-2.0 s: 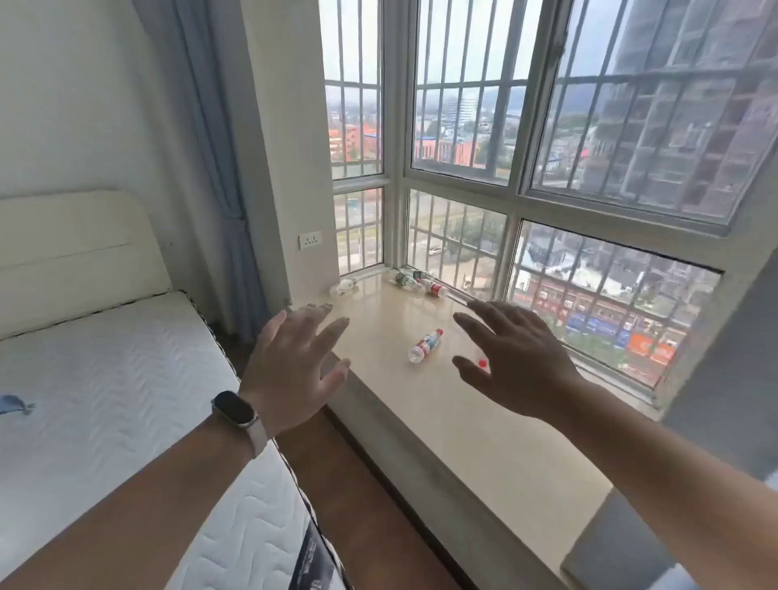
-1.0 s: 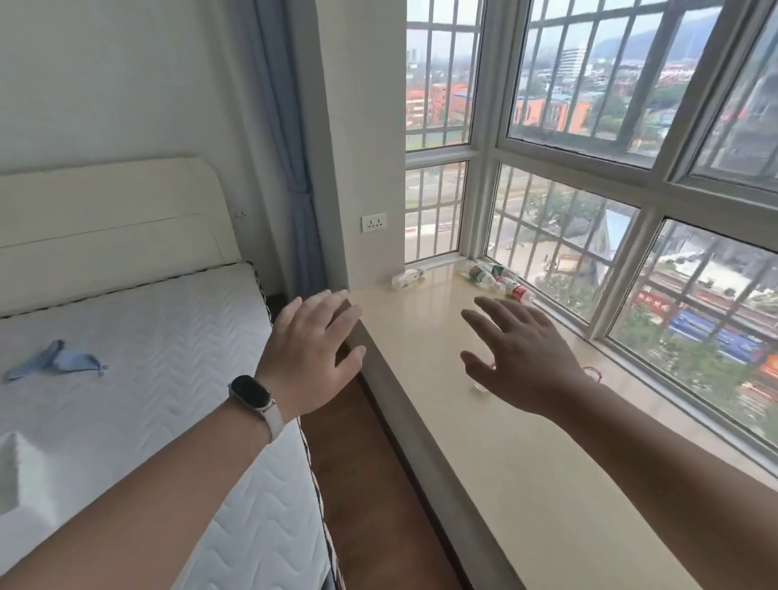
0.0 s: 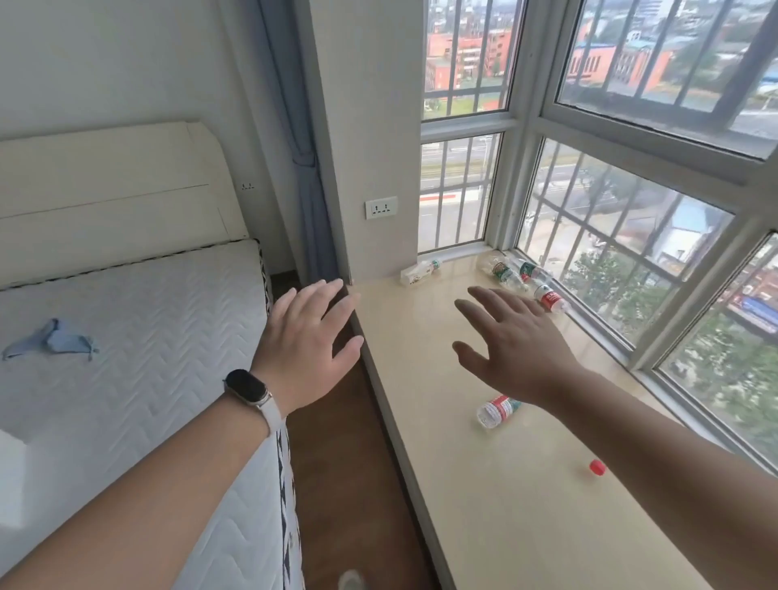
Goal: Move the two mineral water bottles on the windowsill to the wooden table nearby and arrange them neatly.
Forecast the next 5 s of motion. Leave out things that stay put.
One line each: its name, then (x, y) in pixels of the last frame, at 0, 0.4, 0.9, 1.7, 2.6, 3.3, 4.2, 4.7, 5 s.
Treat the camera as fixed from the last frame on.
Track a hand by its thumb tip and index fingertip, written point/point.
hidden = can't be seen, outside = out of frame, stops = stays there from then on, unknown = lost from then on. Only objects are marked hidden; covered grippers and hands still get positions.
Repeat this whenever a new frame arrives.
red-capped water bottle with red label: (501, 410) (501, 410) (501, 410) (501, 410) (509, 404) (507, 407) (581, 322) (605, 300) (591, 297)
red-capped water bottle with red label: (597, 464) (597, 464) (597, 464) (597, 464) (616, 433) (619, 444) (663, 367) (677, 366) (665, 383)
left hand: (354, 338)/(348, 301) (356, 277)/(359, 255) (419, 278)/(428, 260) (538, 331)/(550, 318) (519, 395)/(518, 384) (522, 404)/(518, 396) (590, 323)/(588, 306) (607, 306)/(617, 286) (585, 302)/(606, 286)
right hand: (461, 347)/(466, 308) (440, 293)/(454, 268) (484, 308)/(503, 288) (603, 362)/(618, 359) (611, 426)/(633, 428) (607, 425)/(623, 436) (647, 351)/(679, 358) (655, 348)/(700, 356) (638, 356)/(689, 372)

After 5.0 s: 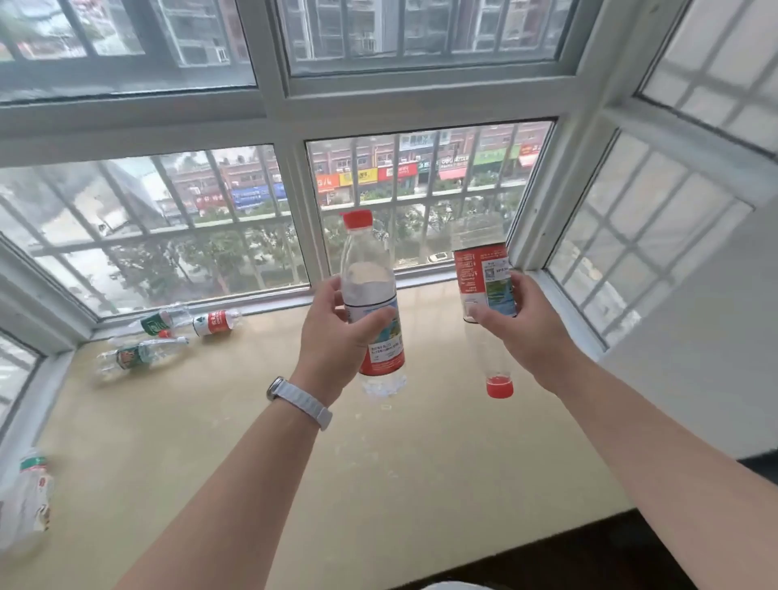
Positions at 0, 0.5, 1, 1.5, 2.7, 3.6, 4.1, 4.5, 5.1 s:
red-capped water bottle with red label: (372, 304) (504, 324) outside outside outside hidden outside outside outside
red-capped water bottle with red label: (487, 302) (640, 347) outside outside outside hidden hidden outside outside
left hand: (391, 315)/(363, 283) (526, 338)/(497, 291) outside outside outside unknown
right hand: (469, 307)/(485, 280) (625, 349)/(646, 316) outside outside unknown

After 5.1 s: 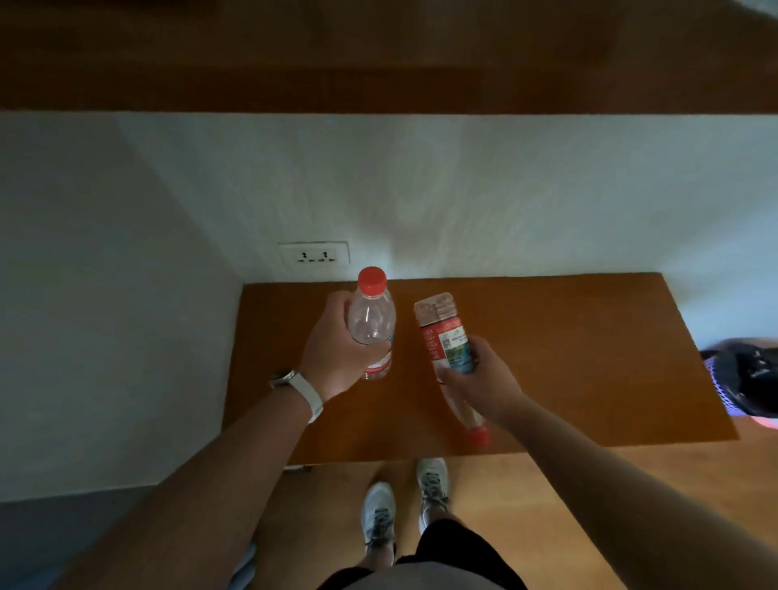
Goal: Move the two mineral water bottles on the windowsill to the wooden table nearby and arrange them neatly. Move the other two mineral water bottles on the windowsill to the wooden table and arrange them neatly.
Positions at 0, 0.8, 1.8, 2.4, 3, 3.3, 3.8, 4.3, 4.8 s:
red-capped water bottle with red label: (373, 326) (376, 331) (378, 341) (378, 341) (378, 341) hidden hidden hidden hidden
red-capped water bottle with red label: (450, 362) (433, 356) (421, 367) (421, 367) (421, 367) (421, 367) (421, 367) hidden hidden
left hand: (390, 345)/(366, 301) (396, 355)/(374, 315) (375, 341)/(360, 289) (458, 359)/(428, 312) (457, 535)/(394, 476) outside unknown
right hand: (435, 367)/(451, 342) (422, 359)/(437, 332) (475, 342)/(477, 293) (563, 344)/(540, 295) (541, 464)/(485, 385) (463, 588)/(388, 486) unknown

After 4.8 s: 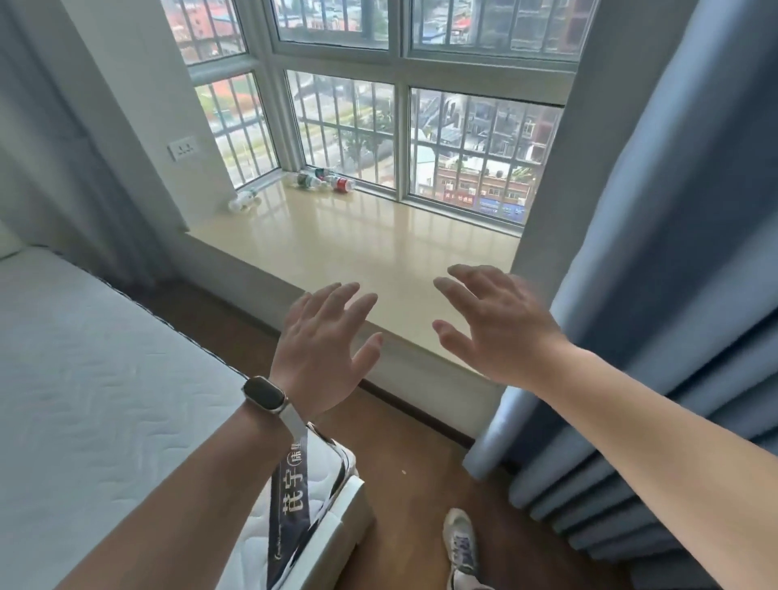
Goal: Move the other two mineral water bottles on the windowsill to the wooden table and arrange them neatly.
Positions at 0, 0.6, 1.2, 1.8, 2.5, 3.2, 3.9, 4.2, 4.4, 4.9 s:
left hand: (376, 334)/(369, 299) (403, 229)/(393, 208) (332, 203)/(319, 192) (243, 189)/(234, 183) (233, 169)/(224, 161) (229, 131)/(221, 128) (131, 135)/(127, 134) (129, 142)/(125, 138) (137, 143)/(133, 138) (168, 137)/(168, 136)
right hand: (439, 323)/(444, 286) (452, 217)/(445, 196) (374, 199)/(367, 185) (286, 180)/(283, 169) (266, 162)/(262, 152) (259, 127)/(257, 121) (167, 125)/(171, 121) (163, 127)/(167, 122) (167, 128)/(172, 123) (198, 133)/(201, 124)

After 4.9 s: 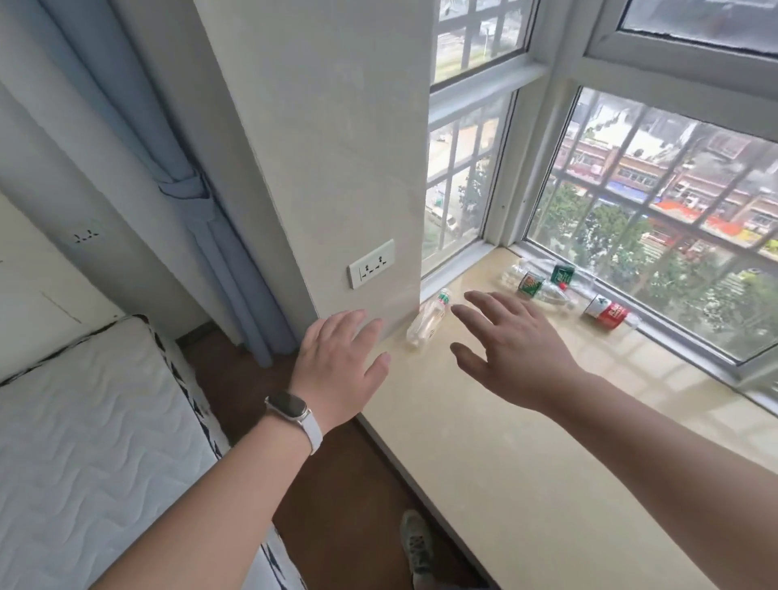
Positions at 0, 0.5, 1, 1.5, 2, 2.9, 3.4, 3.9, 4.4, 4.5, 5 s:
square bottle with cream label and green neck band: (428, 320) (428, 320) (428, 320) (428, 320) (436, 319) (453, 305) (472, 278) (491, 242) (522, 233) (530, 238) (588, 313)
white-capped water bottle with green picture label: (537, 287) (537, 287) (537, 287) (537, 287) (531, 286) (533, 299) (536, 303) (567, 285) (605, 307) (614, 321) (695, 455)
left hand: (382, 355)/(375, 328) (442, 284)/(439, 263) (455, 276)/(451, 265) (445, 306)/(439, 299) (444, 322)/(431, 305) (459, 306)/(446, 289) (480, 283)/(467, 264) (494, 253)/(488, 227) (518, 246)/(515, 216) (524, 252)/(525, 218) (571, 335)/(587, 288)
right hand: (460, 352)/(465, 314) (508, 281)/(514, 259) (527, 287)/(535, 271) (520, 287)/(530, 274) (519, 289)/(530, 273) (521, 297)/(533, 286) (524, 294)/(539, 286) (551, 271)/(573, 257) (575, 282)/(615, 269) (578, 293)/(622, 282) (640, 398)/(710, 410)

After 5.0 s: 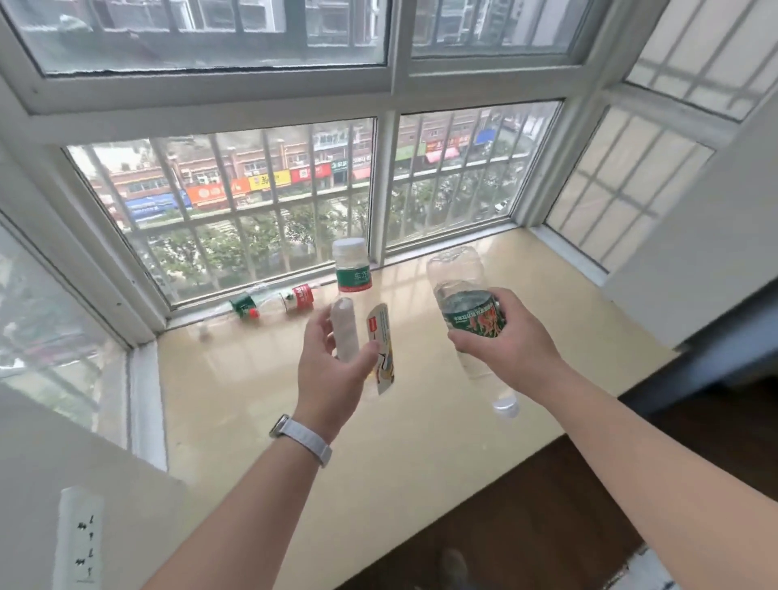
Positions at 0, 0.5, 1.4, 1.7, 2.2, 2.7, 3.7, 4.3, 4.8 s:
square bottle with cream label and green neck band: (362, 321) (526, 302) outside outside outside outside outside outside outside
white-capped water bottle with green picture label: (474, 325) (636, 341) outside outside outside outside outside outside outside
left hand: (377, 345)/(343, 308) (536, 324)/(509, 280) outside outside outside outside outside outside outside
right hand: (450, 333)/(471, 302) (610, 332)/(638, 308) outside outside outside outside outside outside outside

